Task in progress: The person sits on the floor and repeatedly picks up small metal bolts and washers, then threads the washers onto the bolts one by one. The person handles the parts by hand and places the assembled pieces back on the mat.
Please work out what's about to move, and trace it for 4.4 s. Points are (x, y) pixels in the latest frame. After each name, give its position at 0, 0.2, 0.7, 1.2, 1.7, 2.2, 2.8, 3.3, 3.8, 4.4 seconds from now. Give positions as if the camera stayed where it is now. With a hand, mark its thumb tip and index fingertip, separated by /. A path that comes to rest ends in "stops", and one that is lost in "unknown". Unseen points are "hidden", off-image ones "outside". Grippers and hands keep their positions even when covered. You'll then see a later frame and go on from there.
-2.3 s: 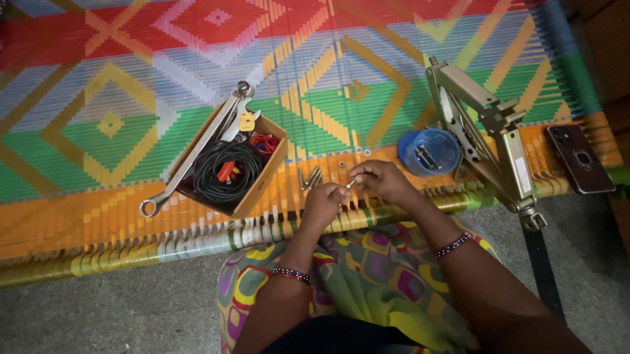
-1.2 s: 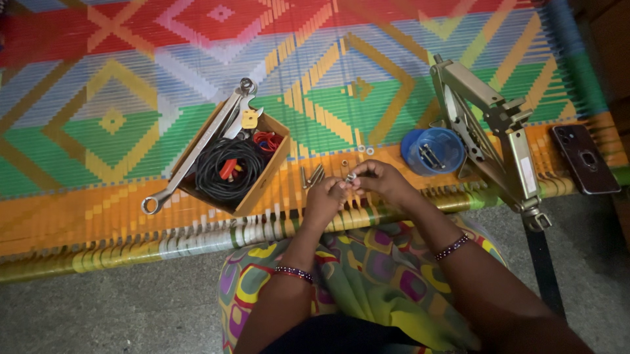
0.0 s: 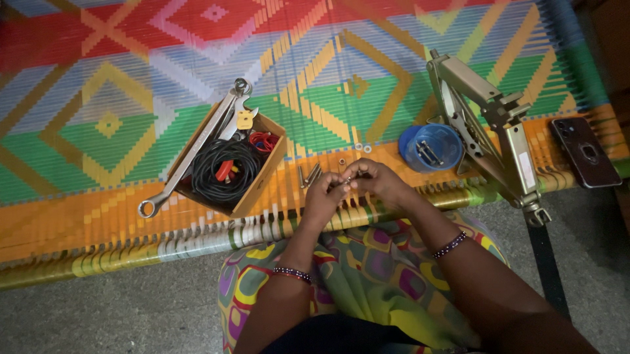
right hand: (351, 184)/(345, 177) (352, 185)/(346, 178) (350, 185)/(346, 176) (360, 176)/(357, 166) (358, 174)/(354, 165) (358, 175)/(352, 166) (354, 178)/(343, 165) (354, 177)/(350, 169) (353, 176)/(350, 171) (351, 170)/(359, 178)

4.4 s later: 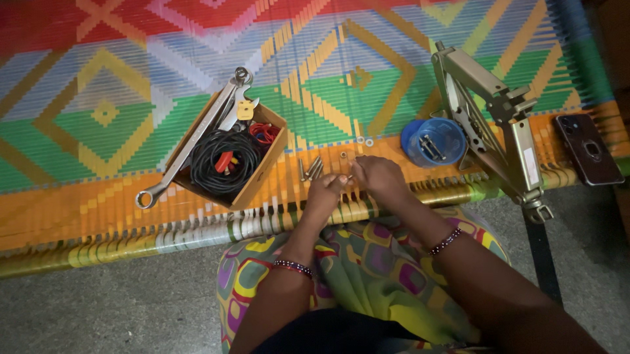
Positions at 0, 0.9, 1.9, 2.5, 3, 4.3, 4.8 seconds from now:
right hand: (352, 165)/(360, 172) (359, 173)/(357, 169) (354, 159)/(359, 170) (356, 167)/(351, 161) (351, 170)/(342, 157) (350, 166)/(344, 158) (360, 155)/(347, 166)

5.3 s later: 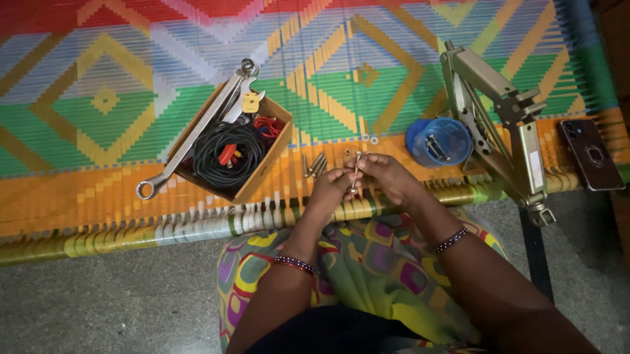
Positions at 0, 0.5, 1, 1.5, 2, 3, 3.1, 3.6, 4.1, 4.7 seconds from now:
left hand: (353, 174)/(359, 176) (352, 175)/(359, 181) (353, 174)/(357, 178) (351, 176)/(349, 176) (350, 173)/(352, 178) (349, 174)/(354, 181) (348, 173)/(354, 179) (348, 172)/(353, 179) (349, 173)/(347, 171) (348, 172)/(346, 175)
right hand: (361, 161)/(351, 166) (357, 164)/(350, 168) (355, 165)/(358, 169) (352, 165)/(356, 169) (361, 156)/(353, 147) (359, 158)/(355, 154) (359, 158)/(355, 154) (358, 160)/(359, 160) (361, 149)/(371, 164) (357, 168)/(351, 156)

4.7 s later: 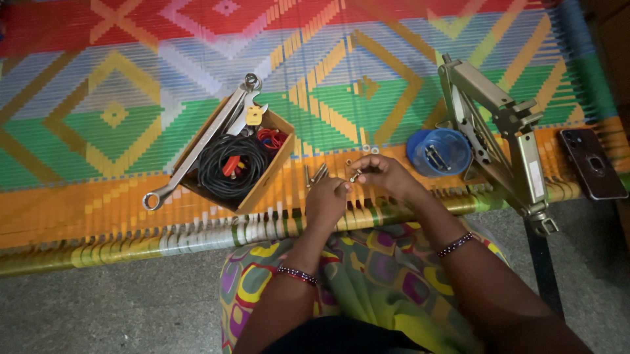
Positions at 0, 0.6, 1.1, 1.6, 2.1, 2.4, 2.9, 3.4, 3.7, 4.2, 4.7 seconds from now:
left hand: (349, 184)/(347, 186) (345, 182)/(354, 190) (349, 179)/(359, 188) (350, 182)/(358, 187) (353, 184)/(359, 186) (352, 185)/(354, 192) (354, 185)/(351, 187) (348, 186)/(356, 190) (349, 183)/(359, 189) (340, 179)/(346, 182) (335, 184)/(337, 168)
right hand: (359, 180)/(352, 168) (358, 179)/(352, 179) (356, 177)/(350, 181) (358, 172)/(346, 175) (356, 176)/(352, 180) (352, 178)/(355, 182) (361, 166)/(357, 175) (364, 164)/(356, 166) (362, 165)/(354, 165) (364, 168)/(357, 164) (365, 168)/(359, 163)

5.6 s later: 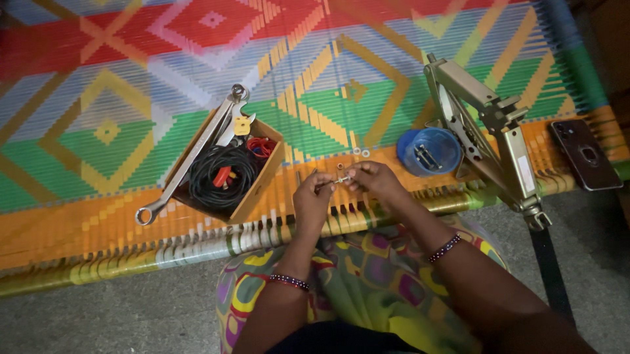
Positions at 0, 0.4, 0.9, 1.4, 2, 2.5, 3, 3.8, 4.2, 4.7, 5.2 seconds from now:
long metal bolt with washer and nut: (339, 181) (338, 183) (335, 184) (339, 185) (343, 188) (344, 186) (342, 194) (342, 185) (342, 177) (345, 182) (330, 191)
left hand: (332, 184)/(329, 177) (333, 186)/(330, 177) (334, 188)/(333, 179) (330, 192)/(333, 189) (331, 193)/(337, 191) (335, 191)/(337, 187) (343, 191)/(352, 196) (338, 195)/(342, 192) (342, 194)/(346, 191) (340, 189)/(342, 183) (323, 182)/(321, 178)
right hand: (351, 171)/(347, 174) (348, 186)/(342, 175) (345, 188)/(341, 179) (349, 183)/(348, 179) (347, 180)/(357, 186) (351, 172)/(350, 186) (350, 182)/(342, 172) (350, 176)/(345, 163) (342, 186)/(336, 163) (341, 185)/(338, 164) (330, 201)/(328, 171)

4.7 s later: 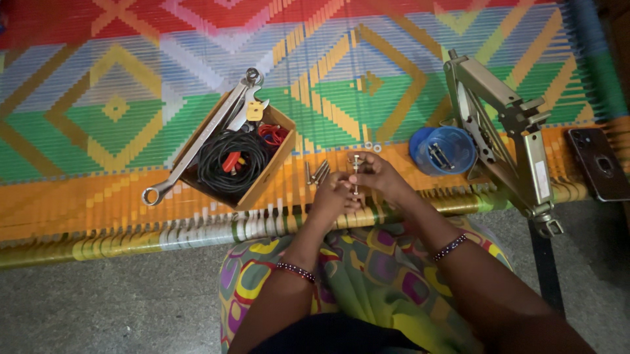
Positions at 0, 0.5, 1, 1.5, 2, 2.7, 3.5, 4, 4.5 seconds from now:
long metal bolt with washer and nut: (355, 175) (340, 183) (342, 177) (348, 173) (349, 176) (395, 162) hidden hidden (442, 156)
left hand: (350, 182)/(352, 176) (332, 174)/(331, 169) (330, 169)/(327, 168) (329, 168)/(331, 181) (330, 170)/(334, 183) (342, 175)/(345, 179) (334, 163)/(335, 165) (311, 160)/(316, 162) (297, 163)/(300, 159)
right hand: (351, 178)/(349, 156) (339, 193)/(338, 163) (354, 178)/(349, 172) (363, 170)/(359, 161) (365, 165)/(366, 169) (407, 155)/(411, 143) (440, 140)/(442, 141) (402, 154)/(400, 144) (375, 169)/(366, 157)

